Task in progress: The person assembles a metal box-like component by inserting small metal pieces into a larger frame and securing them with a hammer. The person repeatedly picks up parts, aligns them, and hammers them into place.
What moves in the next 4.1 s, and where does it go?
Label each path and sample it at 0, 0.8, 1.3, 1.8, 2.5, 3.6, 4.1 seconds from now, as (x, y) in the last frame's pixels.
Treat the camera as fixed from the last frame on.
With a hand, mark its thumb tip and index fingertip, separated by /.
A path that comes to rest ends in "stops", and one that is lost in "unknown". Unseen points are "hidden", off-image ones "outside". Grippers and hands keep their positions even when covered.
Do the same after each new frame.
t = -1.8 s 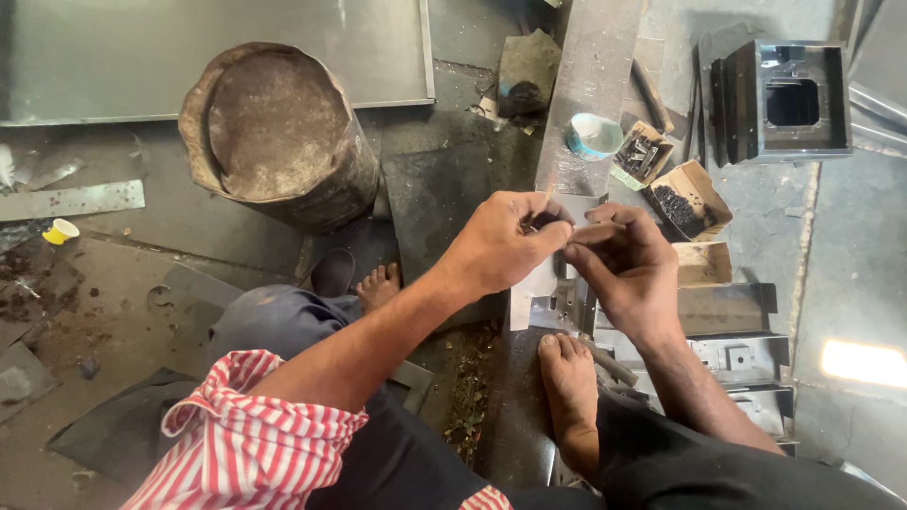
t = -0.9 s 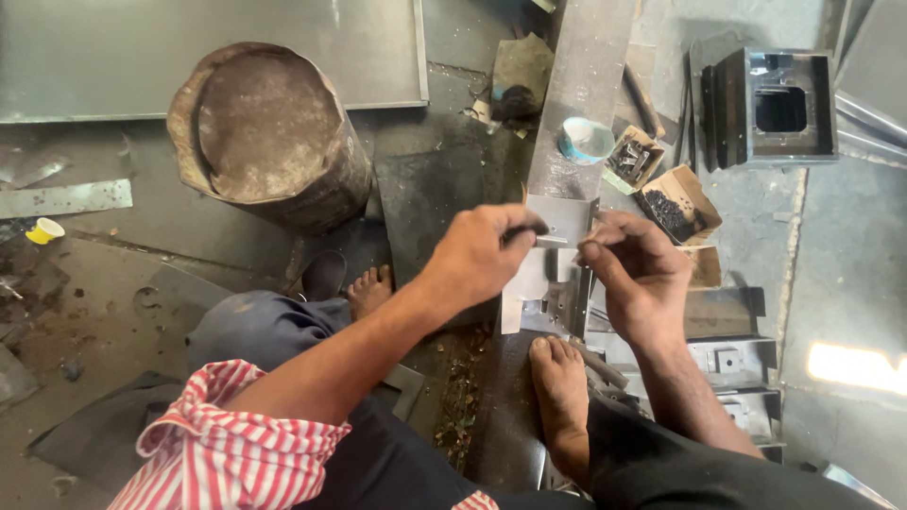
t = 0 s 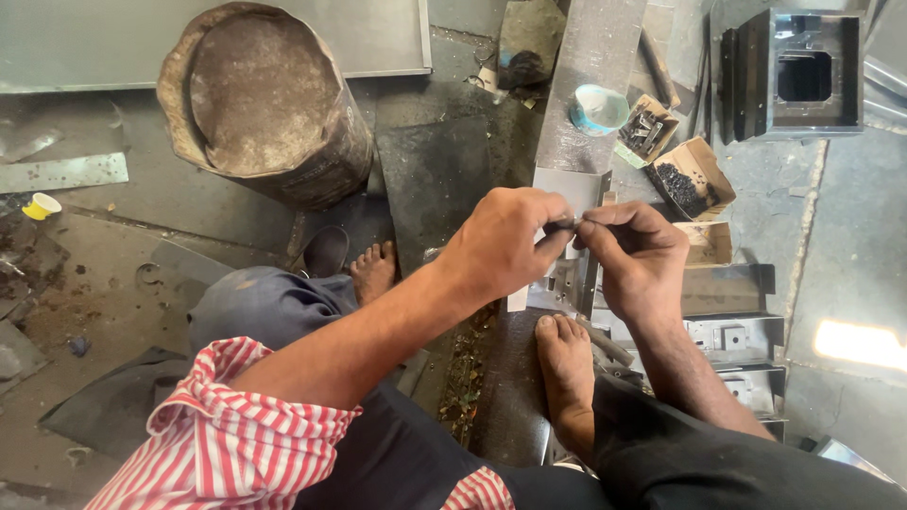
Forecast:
thin copper-coloured wire: hidden (377, 276) (410, 251) (408, 254) (530, 182) (526, 206) (541, 230)
small metal pin: (574, 225) (586, 219) (572, 230) (571, 231) (557, 231) (552, 250) (561, 236)
left hand: (570, 234)/(567, 221) (545, 232)/(552, 209) (554, 242)/(560, 225) (558, 241)/(548, 233) (547, 211)/(544, 194) (554, 240)/(541, 231) (546, 236)/(550, 222)
right hand: (589, 227)/(592, 220) (609, 215)/(609, 207) (588, 226)/(590, 220) (598, 221)/(600, 220) (569, 241)/(567, 230) (559, 253)/(549, 246) (578, 228)/(568, 258)

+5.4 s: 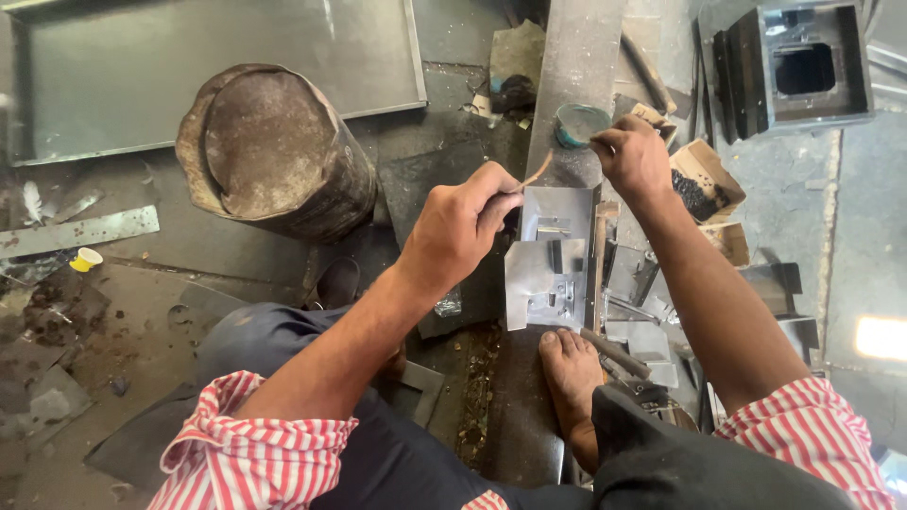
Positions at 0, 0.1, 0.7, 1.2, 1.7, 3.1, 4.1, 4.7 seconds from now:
thin copper-coloured wire: (536, 173) (546, 175) (392, 273) (400, 252) hidden hidden hidden hidden
small metal pin: (591, 142) (594, 148) (547, 207) (537, 212) (539, 206) (551, 233) (530, 235) (538, 224)
left hand: (517, 198)/(511, 192) (524, 200)/(521, 189) (529, 229)/(532, 207) (521, 220)/(528, 212) (533, 223)/(528, 215) (474, 277)/(477, 249) (517, 219)/(528, 226) (513, 254)/(506, 243)
right hand: (594, 144)/(596, 135) (592, 147)/(599, 124) (552, 209)/(558, 199) (544, 216)/(546, 203) (540, 210)/(549, 203) (570, 217)/(574, 214) (540, 254)/(536, 245) (542, 248)/(542, 241)

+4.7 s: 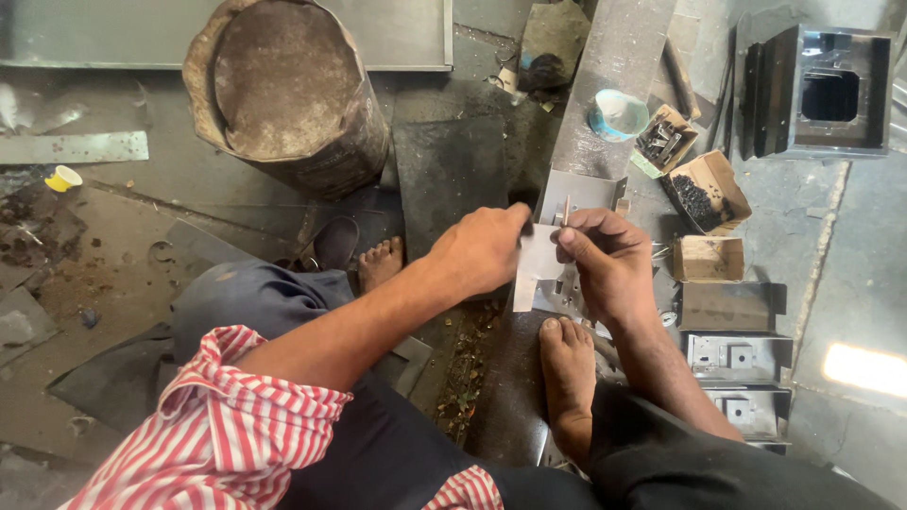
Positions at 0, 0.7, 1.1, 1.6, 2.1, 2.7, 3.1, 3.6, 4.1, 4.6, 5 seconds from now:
small metal pin: (565, 213) (557, 229) (564, 221) (559, 227) (562, 239) (549, 240) (588, 222) (569, 227) (563, 248) (554, 241) (582, 204)
left hand: (534, 240)/(527, 228) (551, 220)/(559, 219) (554, 220)/(561, 217) (554, 229)/(560, 229) (557, 242)/(564, 244) (543, 245)/(538, 251) (500, 241)/(496, 238) (543, 250)/(545, 243) (541, 263)/(541, 264) (540, 259)/(544, 241) (516, 252)/(512, 247)
right hand: (565, 238)/(566, 230) (558, 249)/(559, 240) (565, 244)/(564, 239) (559, 250)/(564, 245) (560, 261)/(568, 230) (555, 253)/(549, 236) (582, 232)/(574, 228) (563, 235)/(557, 237) (566, 251)/(557, 248) (572, 231)/(574, 226) (590, 204)/(598, 198)

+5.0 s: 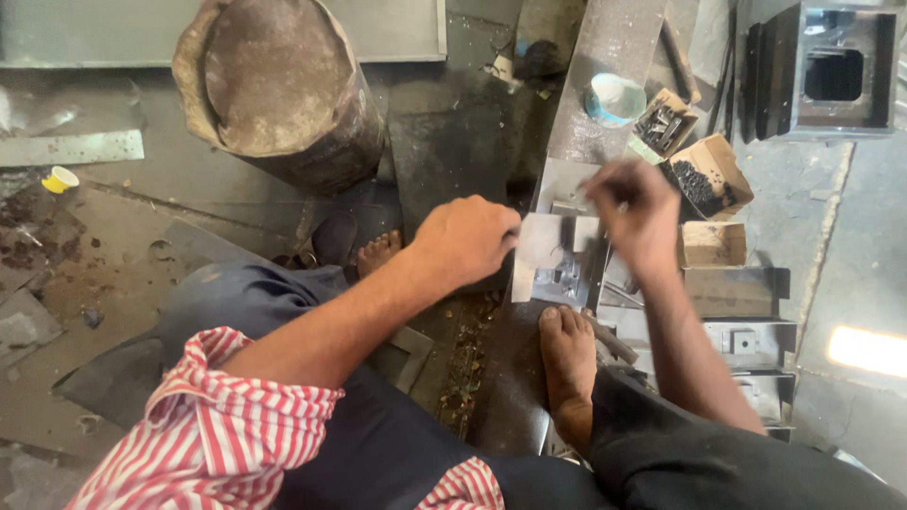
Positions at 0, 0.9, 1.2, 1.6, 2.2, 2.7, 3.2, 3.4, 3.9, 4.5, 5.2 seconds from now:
rectangular sheet-metal lock case: (567, 234) (567, 234) (567, 234) (567, 234) (567, 234) (567, 234) (567, 234) (567, 234) (567, 234) (564, 222) (583, 214)
flat metal latch plate with bent tab: (546, 241) (546, 241) (546, 241) (546, 241) (546, 241) (546, 241) (546, 241) (546, 241) (568, 232) (738, 210) (722, 203)
small metal pin: (582, 191) hidden hidden (588, 175) (560, 205) (578, 193) (637, 108) (637, 114) hidden hidden hidden
left hand: (515, 242)/(511, 238) (506, 255)/(500, 241) (506, 257)/(498, 242) (542, 212)/(542, 194) (551, 207)/(556, 197) (536, 205)/(538, 199) (524, 221)/(524, 216) (522, 231)/(520, 220) (535, 243)/(528, 235) (522, 222)/(522, 206) (529, 221)/(531, 207)
right hand: (590, 191)/(598, 184) (603, 154)/(609, 152) (618, 145)/(622, 141) (606, 175)/(607, 169) (578, 201)/(573, 216) (592, 199)/(587, 193) (639, 107)/(640, 105) (634, 108)/(638, 102) (624, 234)/(624, 232) (804, 252)/(777, 251) (770, 248)/(761, 238)

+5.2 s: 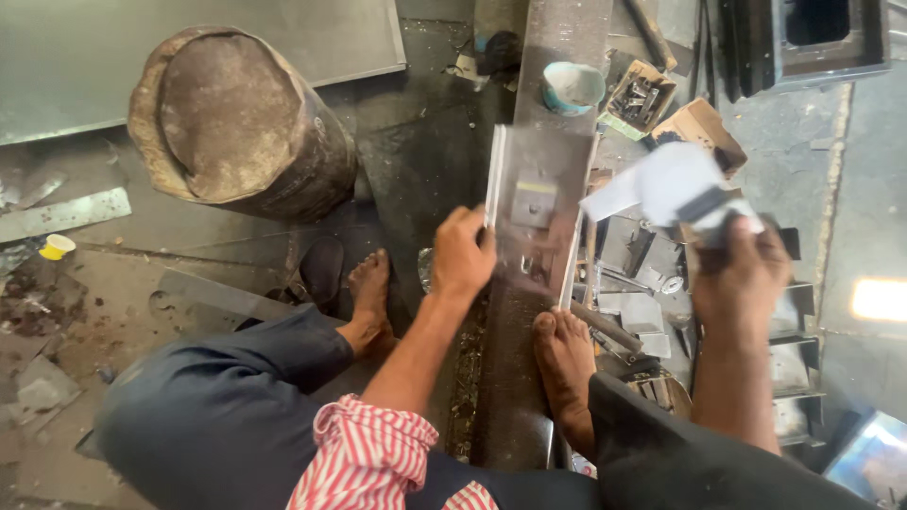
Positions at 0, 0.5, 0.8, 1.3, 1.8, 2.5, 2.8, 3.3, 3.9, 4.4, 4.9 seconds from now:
rectangular sheet-metal lock case: (539, 215) (547, 242) (537, 239) (537, 239) (537, 237) (541, 235) (542, 235) (548, 234) (552, 234) (553, 234) (541, 230)
flat metal latch plate with bent tab: (677, 187) (578, 201) (566, 204) (519, 221) (548, 221) (550, 224) (550, 223) (555, 225) (558, 225) (559, 226) (546, 222)
left hand: (491, 225)/(493, 210) (510, 237)/(500, 214) (521, 232)/(513, 227) (509, 220)/(501, 233) (512, 210)/(487, 197) (513, 221)/(490, 201) (514, 221)/(491, 201) (522, 220)/(512, 206) (533, 225)/(524, 208) (538, 231)/(524, 208) (526, 224)/(511, 204)
right hand: (745, 218)/(736, 208) (637, 198)/(626, 199) (623, 215)/(614, 208) (554, 278)/(550, 254) (589, 216)/(584, 226) (590, 228)/(588, 236) (590, 228)/(585, 232) (598, 233)/(596, 243) (605, 232)/(599, 238) (604, 234)/(600, 240) (605, 236)/(600, 226)

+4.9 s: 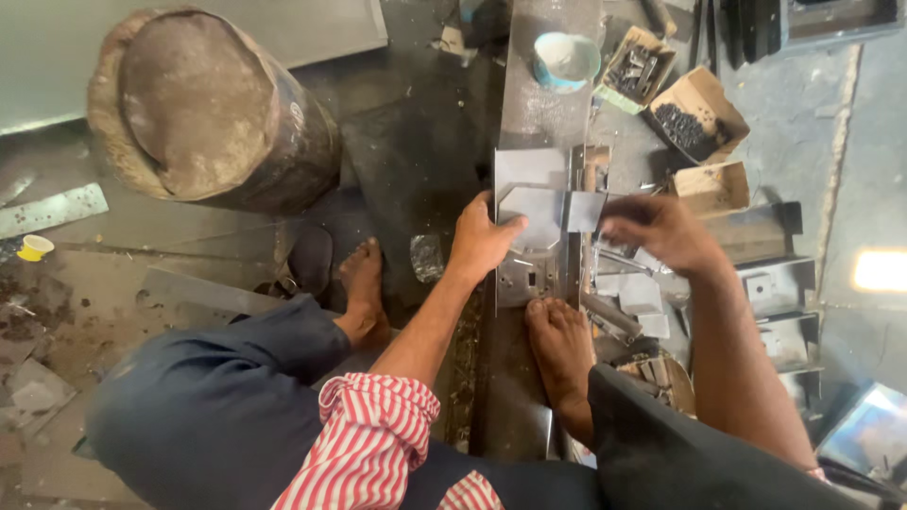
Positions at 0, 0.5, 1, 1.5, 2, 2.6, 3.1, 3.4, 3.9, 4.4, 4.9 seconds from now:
rectangular sheet-metal lock case: (536, 227) (520, 213) (511, 203) (498, 188) (464, 256) (481, 253) (508, 230) (599, 209) (730, 254) (772, 230) (772, 230)
flat metal latch plate with bent tab: (543, 215) (527, 196) (516, 183) (440, 144) (379, 183) (413, 178) (501, 149) (637, 183) (775, 242) (811, 225) (811, 225)
small metal pin: hidden (578, 75) (576, 74) (602, 96) (521, 206) (531, 227) hidden hidden hidden hidden hidden
left hand: (523, 218)/(507, 197) (507, 206)/(489, 186) (501, 195)/(484, 178) (464, 176)/(484, 160) (472, 184)/(512, 169) (469, 209)/(516, 186) (484, 212)/(514, 186) (590, 200)/(573, 186) (646, 206)/(638, 179) (558, 206)/(552, 186) (519, 220)/(513, 201)
right hand: (606, 227)/(599, 216) (586, 71)/(587, 66) (592, 62)/(594, 62) (616, 89)/(624, 82) (563, 217)/(559, 193) (550, 235)/(550, 213) (617, 184)/(619, 183) (672, 254)/(649, 250) (721, 296)/(718, 301) (769, 270)/(786, 289) (730, 326)/(738, 333)

